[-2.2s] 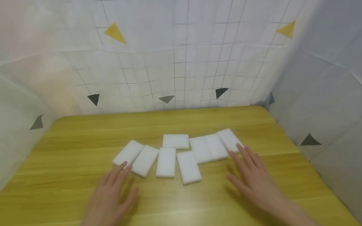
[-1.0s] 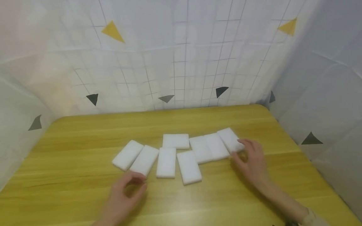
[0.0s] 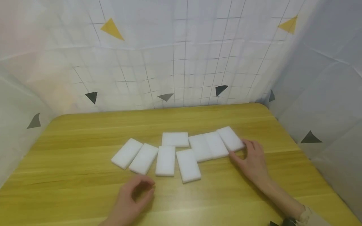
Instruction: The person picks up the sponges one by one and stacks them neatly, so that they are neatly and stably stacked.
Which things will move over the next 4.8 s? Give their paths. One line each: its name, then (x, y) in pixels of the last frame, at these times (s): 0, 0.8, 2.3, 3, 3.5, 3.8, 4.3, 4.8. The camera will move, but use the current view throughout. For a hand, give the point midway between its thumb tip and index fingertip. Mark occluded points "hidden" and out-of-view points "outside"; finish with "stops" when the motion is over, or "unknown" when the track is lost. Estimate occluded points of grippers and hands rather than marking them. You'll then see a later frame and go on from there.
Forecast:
white sponge: (230, 139) (232, 136) (191, 181) (184, 196) (182, 198) stops
white sponge: (188, 166) (188, 166) (188, 166) (188, 166) (188, 166) (188, 166) (188, 161) (188, 158)
left hand: (158, 189) (159, 190) (165, 192) (167, 197) stops
right hand: (240, 147) (243, 146) (209, 181) (202, 196) (201, 197) (200, 197) (203, 183) (207, 173)

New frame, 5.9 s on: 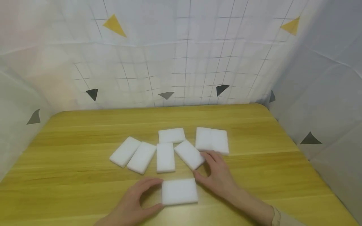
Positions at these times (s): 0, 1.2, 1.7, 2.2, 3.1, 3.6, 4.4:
white sponge: (189, 154) (191, 152) (189, 155) (185, 159) (179, 175) (179, 182) (178, 186)
right hand: (200, 163) (205, 159) (204, 160) (201, 164) (197, 175) (195, 181) (195, 184)

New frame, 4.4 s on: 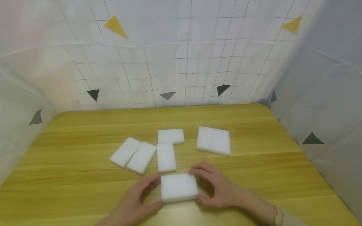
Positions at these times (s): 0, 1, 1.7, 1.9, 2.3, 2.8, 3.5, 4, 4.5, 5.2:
right hand: (196, 185) (194, 186) (200, 177) (209, 167) (230, 159) (230, 159) (234, 157) (238, 155) (239, 153) (240, 152)

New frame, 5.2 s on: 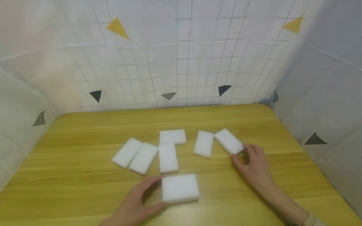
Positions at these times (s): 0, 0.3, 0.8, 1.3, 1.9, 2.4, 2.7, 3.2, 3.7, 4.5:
white sponge: (180, 188) (180, 188) (180, 187) (180, 188) (180, 189) (181, 196) stops
white sponge: (229, 142) (229, 140) (223, 144) (209, 153) (188, 170) (181, 179) (181, 181) (181, 185) stops
right hand: (242, 152) (243, 151) (238, 153) (226, 161) (206, 175) (200, 181) (200, 181) stops

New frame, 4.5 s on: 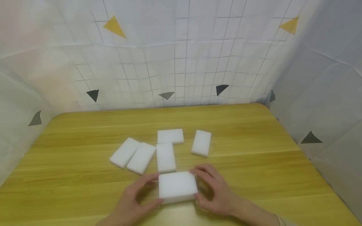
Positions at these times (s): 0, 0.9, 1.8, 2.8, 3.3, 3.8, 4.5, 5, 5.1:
right hand: (196, 182) (212, 158) (216, 156) (218, 154) stops

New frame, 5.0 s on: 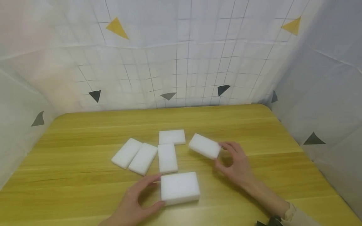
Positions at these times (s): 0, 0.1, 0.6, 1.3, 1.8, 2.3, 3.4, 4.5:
white sponge: (180, 186) (180, 186) (180, 185) (180, 185) (180, 187) (180, 194) (180, 197) (181, 198)
white sponge: (205, 146) (204, 147) (201, 151) (195, 160) (189, 170) (183, 179) (180, 181) (181, 182)
left hand: (166, 189) (166, 189) (166, 188) (166, 188) (167, 188) (166, 188) (166, 188) (162, 180)
right hand: (222, 152) (221, 153) (220, 155) (214, 163) (207, 171) (202, 179) (199, 181) (197, 183)

